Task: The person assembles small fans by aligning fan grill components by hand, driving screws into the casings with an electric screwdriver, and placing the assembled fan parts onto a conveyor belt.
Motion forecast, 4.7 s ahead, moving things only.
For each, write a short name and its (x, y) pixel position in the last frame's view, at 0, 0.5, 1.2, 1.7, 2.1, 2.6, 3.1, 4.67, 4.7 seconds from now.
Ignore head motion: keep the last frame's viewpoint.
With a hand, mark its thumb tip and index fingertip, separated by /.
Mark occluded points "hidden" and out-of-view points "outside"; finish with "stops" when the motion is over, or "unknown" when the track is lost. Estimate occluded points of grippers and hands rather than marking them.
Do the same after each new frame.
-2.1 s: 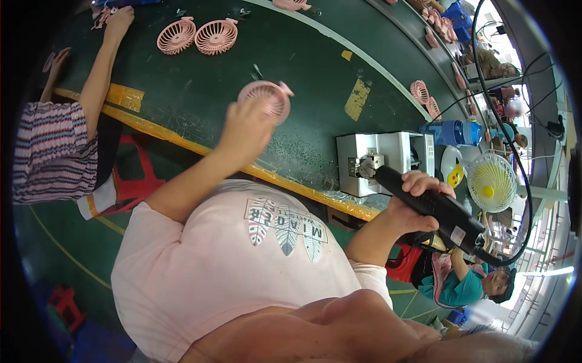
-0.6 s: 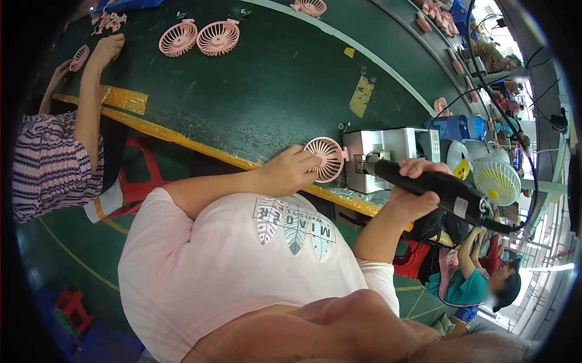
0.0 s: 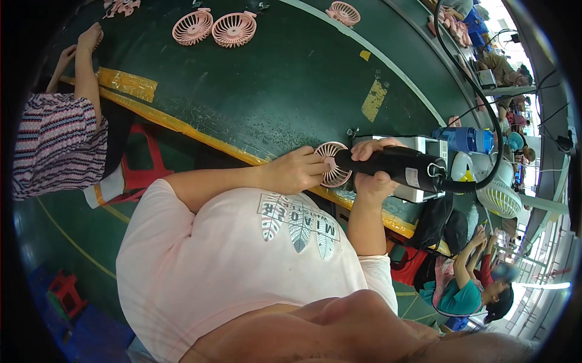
black electric screwdriver: (396, 167) (400, 166) (437, 203) (412, 175) (398, 173) (402, 169) (452, 226) (428, 200) (429, 202)
pink fan grill: (332, 164) (330, 166) (377, 28) stops
pink fan grill: (235, 30) (235, 30) (314, 123) (334, 148) (337, 149) (350, 156) (339, 153) (314, 26) (314, 26)
pink fan grill: (193, 27) (193, 27) (193, 27) (193, 27) (193, 27) (193, 27) (193, 27) (193, 27) (211, 26)
left hand: (313, 182)/(317, 179) (309, 179)/(310, 176) (307, 144)/(309, 136) (322, 175)/(326, 163) (322, 176)/(326, 165) (320, 172)/(320, 165) (308, 172)/(317, 167) (251, 46)/(256, 32) (235, 46)/(239, 30)
right hand: (380, 181)/(383, 140) (391, 180)/(392, 138) (437, 219)/(442, 182) (402, 193)/(402, 148) (375, 181)/(380, 147) (375, 176)/(384, 140) (442, 252)/(455, 198) (431, 226)/(432, 173) (433, 231)/(436, 179)

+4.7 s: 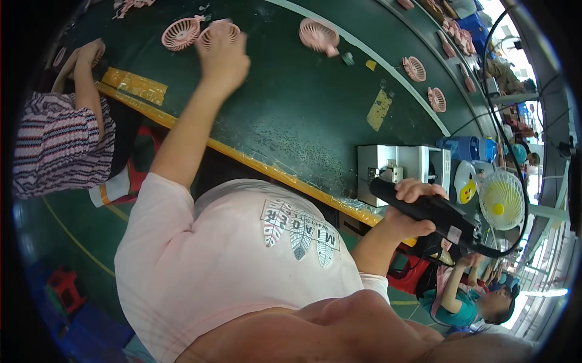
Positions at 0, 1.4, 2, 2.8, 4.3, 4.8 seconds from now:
black electric screwdriver: (429, 209) (404, 200) (422, 190) (423, 191) (395, 191) (439, 206)
pink fan grill: (220, 36) (334, 168) (341, 170) (336, 132) hidden hidden
left hand: (243, 56)/(247, 40) (321, 188)/(323, 181) (319, 192)/(328, 186) (314, 151)/(315, 148) (321, 186)/(326, 180) (316, 189)/(324, 185)
right hand: (433, 237)/(436, 186) (396, 219)/(398, 171) (425, 209)/(421, 162) (425, 207)/(422, 161) (376, 205)/(379, 167) (444, 222)/(445, 182)

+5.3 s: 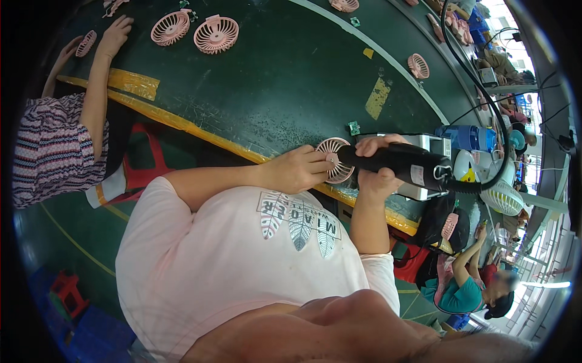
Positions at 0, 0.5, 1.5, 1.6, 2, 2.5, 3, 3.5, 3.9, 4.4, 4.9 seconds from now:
black electric screwdriver: (398, 164) (398, 160) (410, 196) (402, 193) (392, 180) (446, 190) (402, 176) (403, 174) (406, 177) (389, 173) (423, 195)
pink fan grill: (216, 34) (216, 34) (333, 156) (332, 156) (333, 155) (334, 155) (337, 168) (333, 169) (333, 166) (332, 167) (322, 44)
pink fan grill: (170, 28) (170, 28) (170, 28) (170, 28) (170, 28) (170, 28) (170, 28) (170, 28) (170, 28) (170, 28) (269, 37)
left hand: (317, 181)/(324, 175) (312, 179)/(319, 176) (320, 179)/(322, 169) (320, 177)/(322, 169) (319, 179)/(319, 170) (312, 173)/(320, 170) (315, 184)/(323, 178) (309, 184)/(313, 180) (312, 183)/(316, 178) (312, 184)/(313, 181) (293, 50)/(297, 32)
right hand: (386, 178)/(388, 136) (385, 173)/(388, 132) (410, 215)/(413, 168) (393, 211)/(402, 165) (373, 190)/(381, 155) (446, 203)/(447, 165) (389, 190)/(396, 149) (402, 188)/(400, 146) (402, 197)/(402, 150) (370, 191)/(372, 149) (421, 214)/(424, 163)

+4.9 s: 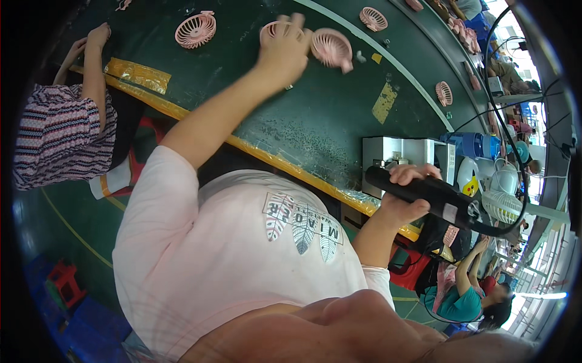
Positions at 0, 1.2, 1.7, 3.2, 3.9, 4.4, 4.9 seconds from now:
black electric screwdriver: (427, 194) (410, 179) (443, 211) (451, 202) (413, 183) (401, 179) (442, 200)
pink fan grill: (281, 37) (349, 156) (347, 162) (328, 26) stops
pink fan grill: (195, 30) (195, 30) (195, 30) (254, 41) (344, 152) (346, 154) (346, 167)
left hand: (303, 51)/(307, 35) (333, 180)/(331, 173) (328, 181)/(334, 173) (270, 64)/(271, 44) (327, 177)/(329, 168) (328, 176)/(335, 165) (321, 181)/(329, 179)
right hand: (426, 212)/(429, 163) (396, 191)/(400, 157) (444, 230)/(449, 187) (450, 223)/(458, 176) (404, 200)/(406, 155) (394, 194)/(394, 155) (446, 217)/(448, 177)

